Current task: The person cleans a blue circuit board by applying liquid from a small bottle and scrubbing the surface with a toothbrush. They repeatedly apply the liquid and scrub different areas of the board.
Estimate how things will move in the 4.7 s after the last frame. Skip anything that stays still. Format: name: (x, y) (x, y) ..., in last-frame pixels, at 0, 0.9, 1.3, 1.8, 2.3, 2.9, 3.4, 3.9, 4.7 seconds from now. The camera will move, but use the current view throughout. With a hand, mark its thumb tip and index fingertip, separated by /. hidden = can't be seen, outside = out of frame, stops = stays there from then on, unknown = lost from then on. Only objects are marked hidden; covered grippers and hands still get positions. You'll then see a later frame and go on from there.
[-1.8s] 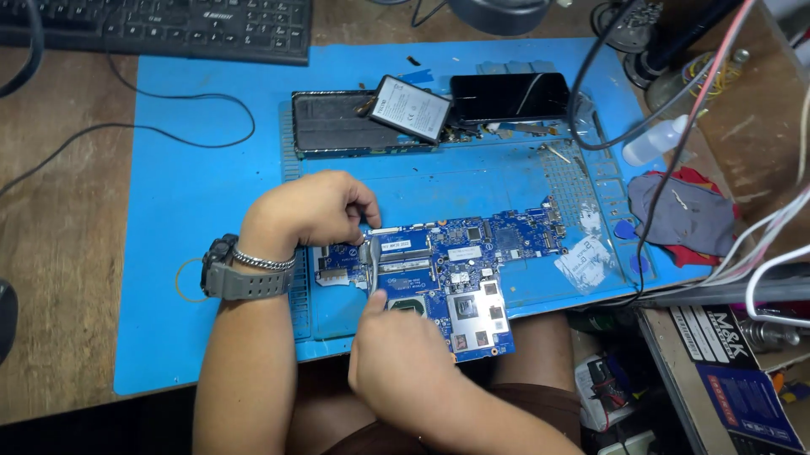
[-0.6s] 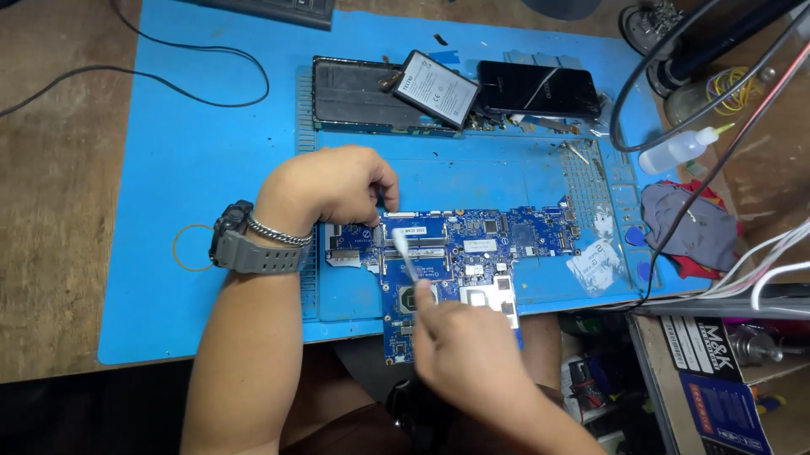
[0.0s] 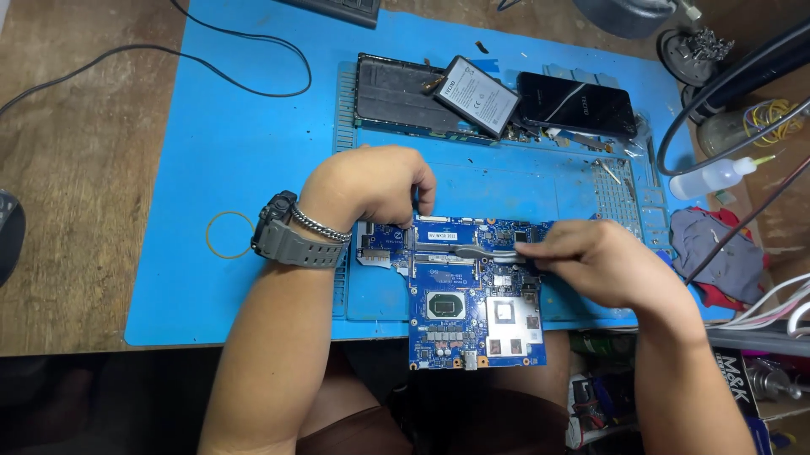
grey and white toothbrush: (499, 254) (497, 252) (472, 253) (472, 250) (488, 249) (532, 264) (522, 282) (517, 298) (476, 295)
left hand: (401, 220)/(426, 219) (396, 217)/(426, 219) (399, 223)/(423, 219) (402, 226)/(422, 218) (395, 217)/(423, 220) (426, 237)/(427, 219) stops
right hand: (538, 261)/(512, 249) (515, 252)/(529, 252) (505, 251)/(513, 250) (510, 241)/(512, 244) (513, 245)/(527, 253) (561, 279)/(556, 280) (553, 290)/(555, 289) (542, 337)/(539, 334) (475, 363)/(481, 313)

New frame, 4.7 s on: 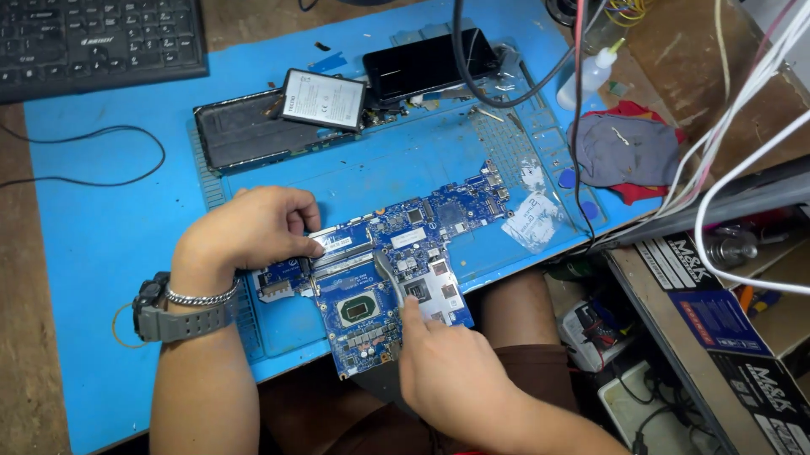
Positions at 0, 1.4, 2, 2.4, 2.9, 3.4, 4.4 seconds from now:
grey and white toothbrush: (396, 286) (401, 295) (398, 267) (401, 273) (403, 278) (416, 304) (445, 263)
right hand: (411, 350)/(410, 299) (412, 353)/(416, 296) (417, 318)/(415, 267) (419, 316)/(415, 270) (421, 331)/(422, 284) (430, 353)/(432, 303) (481, 259)/(462, 252)

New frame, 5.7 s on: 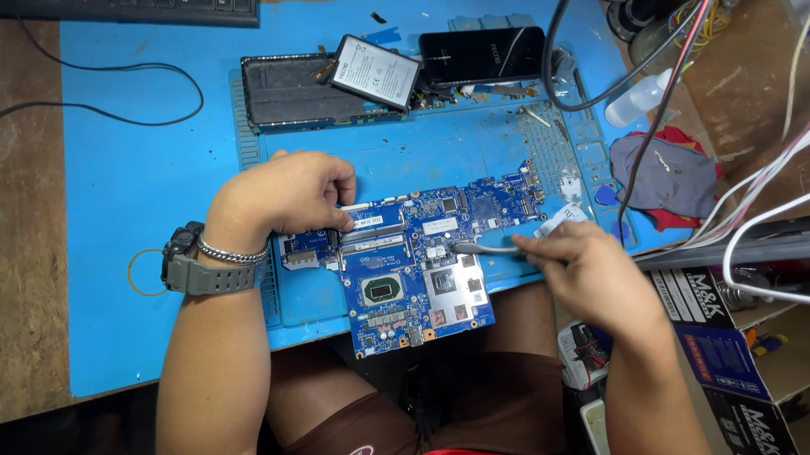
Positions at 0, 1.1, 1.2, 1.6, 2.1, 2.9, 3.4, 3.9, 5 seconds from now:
grey and white toothbrush: (497, 250) (466, 281) (474, 279) (471, 258) (469, 267) (485, 254) (478, 237) (470, 217) (475, 244)
right hand: (532, 262)/(511, 243) (492, 325)/(487, 290) (501, 316)/(494, 285) (485, 303)/(486, 271) (483, 300)/(488, 269) (506, 285)/(507, 274) (515, 255)/(501, 248) (498, 216)/(477, 210) (523, 245)/(499, 239)

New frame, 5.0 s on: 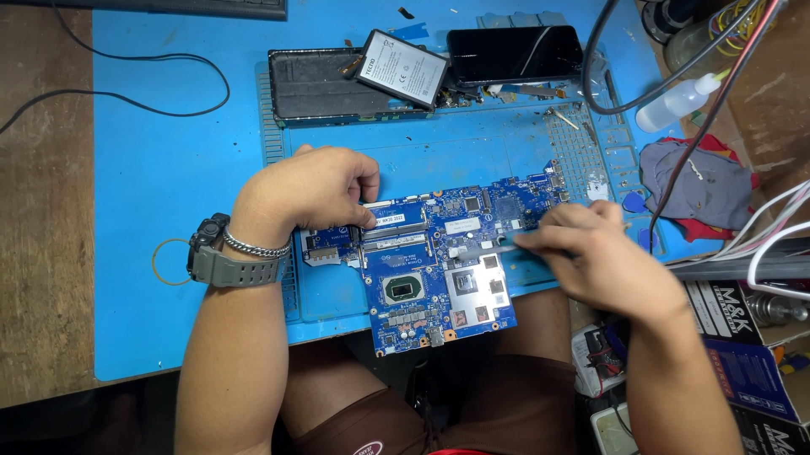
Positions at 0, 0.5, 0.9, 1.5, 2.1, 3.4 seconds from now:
grey and white toothbrush: (496, 249) (506, 252) (479, 267) (468, 263) (491, 276) (484, 240)
right hand: (545, 252)/(521, 245) (544, 256)/(517, 251) (537, 265)/(504, 258) (511, 270)/(484, 269) (539, 273)/(505, 269) (496, 283)/(503, 293)

